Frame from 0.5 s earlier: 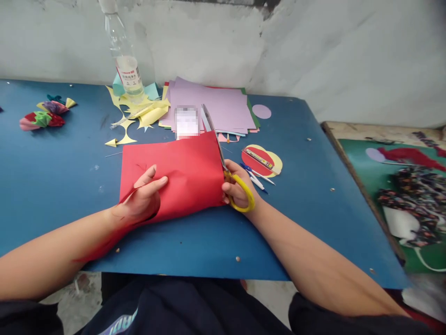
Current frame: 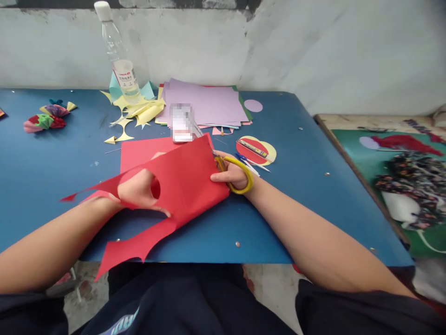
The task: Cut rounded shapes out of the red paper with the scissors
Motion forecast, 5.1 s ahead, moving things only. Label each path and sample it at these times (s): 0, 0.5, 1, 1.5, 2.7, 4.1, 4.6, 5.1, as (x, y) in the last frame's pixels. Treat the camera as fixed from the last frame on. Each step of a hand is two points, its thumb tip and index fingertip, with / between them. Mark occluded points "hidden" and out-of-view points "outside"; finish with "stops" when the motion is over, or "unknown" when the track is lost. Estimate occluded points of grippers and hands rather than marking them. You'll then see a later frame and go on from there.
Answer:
scissors with yellow and red handles: (216, 156) (209, 157) (247, 134) (226, 171) (217, 195) (214, 195) (216, 191) (217, 188)
red paper sheet with round cutouts: (178, 186) (178, 189) (177, 197) hidden (158, 136) (172, 161) (173, 159) (169, 158)
left hand: (171, 203)/(172, 165) (173, 174)/(174, 174) (162, 158)/(153, 159) unknown
right hand: (208, 179)/(201, 159) (205, 178)/(199, 165) (249, 147)/(233, 139) (232, 169)/(214, 168) (222, 211)/(203, 201) (222, 210)/(202, 206) unknown

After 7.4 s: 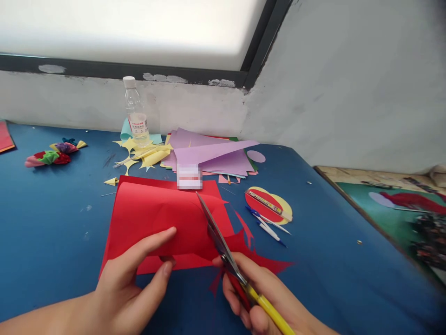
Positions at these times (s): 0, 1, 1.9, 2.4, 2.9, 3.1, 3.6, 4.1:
scissors with yellow and red handles: hidden (239, 277) (241, 291) (240, 291) (240, 283) (241, 286) (242, 284) hidden
left hand: (168, 260)/(175, 231) (169, 261)/(175, 225) (156, 251)/(169, 233) (155, 250)/(171, 235) (162, 259)/(176, 233) (161, 261)/(174, 235) (158, 255)/(172, 242) (165, 267)/(181, 244)

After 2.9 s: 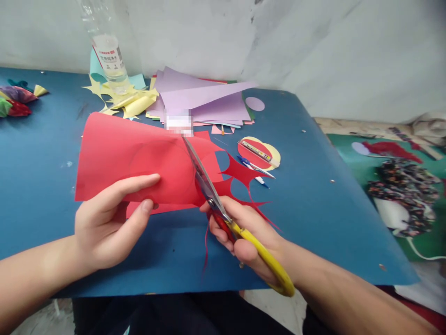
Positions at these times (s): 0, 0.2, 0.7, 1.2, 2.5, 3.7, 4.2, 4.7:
left hand: (149, 202)/(159, 175) (148, 204)/(157, 177) (144, 199)/(156, 184) (152, 209)/(165, 184) (151, 211)/(163, 191) (151, 210)/(159, 192) stops
right hand: (235, 254)/(199, 219) (246, 253)/(197, 217) (214, 255)/(199, 219) unknown

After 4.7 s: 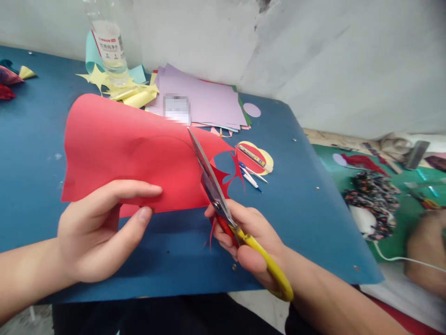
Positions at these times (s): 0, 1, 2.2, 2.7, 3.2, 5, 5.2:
red paper sheet with round cutouts: (157, 164) (151, 161) (150, 159) (151, 158) (148, 159) (148, 159) (147, 162)
left hand: (144, 206)/(159, 194) (139, 200)/(151, 187) (141, 199)/(148, 195) (140, 200)/(148, 197) (138, 201)/(146, 199) (138, 203)/(148, 203) (140, 205)/(150, 205)
right hand: (223, 265)/(201, 219) (232, 271)/(202, 221) (253, 272)/(204, 222) (225, 265)/(203, 222) (226, 270)/(204, 222) unknown

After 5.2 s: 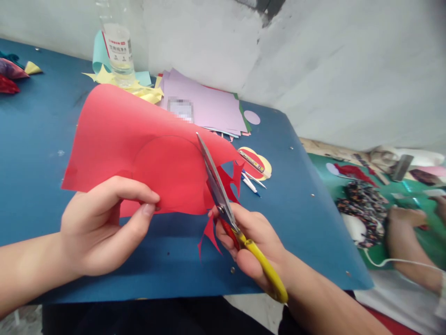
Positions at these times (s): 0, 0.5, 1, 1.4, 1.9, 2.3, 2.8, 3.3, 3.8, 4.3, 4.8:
scissors with yellow and red handles: (230, 220) (228, 217) (227, 218) (226, 217) (223, 220) (221, 219) (218, 217) (219, 217) (216, 221) (217, 218) (215, 217)
red paper sheet with round cutouts: (155, 160) (154, 154) (152, 156) (152, 157) (154, 157) (155, 152) (154, 155) (154, 145) (150, 155) stops
left hand: (145, 202)/(158, 202) (143, 203)/(155, 204) (142, 203)/(154, 203) (145, 201)/(156, 204) (146, 202)/(157, 206) (148, 204)/(158, 207) (148, 205)/(158, 208) (149, 207)/(158, 209) (149, 208)/(159, 210) (151, 208)/(159, 211) (153, 210)/(160, 213)
right hand: (246, 272)/(209, 223) (242, 272)/(207, 219) (233, 272)/(207, 219) (233, 269)/(207, 218) (226, 271)/(206, 220) (222, 272)/(205, 220) (221, 273)/(204, 218) (218, 271)/(206, 223) (213, 272)/(203, 221) (222, 273)/(202, 220) (216, 271)/(202, 218)

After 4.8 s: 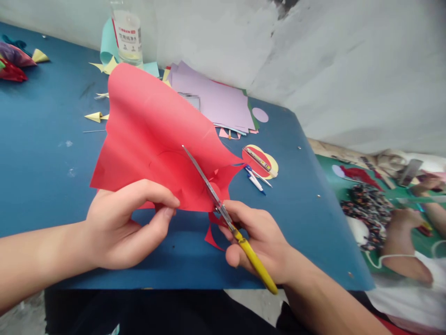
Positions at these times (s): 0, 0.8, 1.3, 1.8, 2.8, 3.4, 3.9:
scissors with yellow and red handles: (224, 213) (222, 218) (213, 220) (220, 215) (240, 212) (238, 212) (238, 215)
red paper sheet with round cutouts: (164, 151) (164, 149) (151, 145) (157, 144) (174, 147) (174, 154) (169, 150)
left hand: (164, 203)/(172, 207) (164, 203)/(173, 207) (169, 209)/(179, 213) (163, 211)/(177, 212) (169, 218)/(202, 172) (167, 218)/(202, 183) (169, 214)/(197, 193)
right hand: (227, 266)/(209, 214) (221, 264)/(209, 217) (200, 261)/(207, 227) (225, 256)/(204, 216) (251, 259)/(212, 212) (251, 261)/(211, 213) (253, 267)/(211, 211)

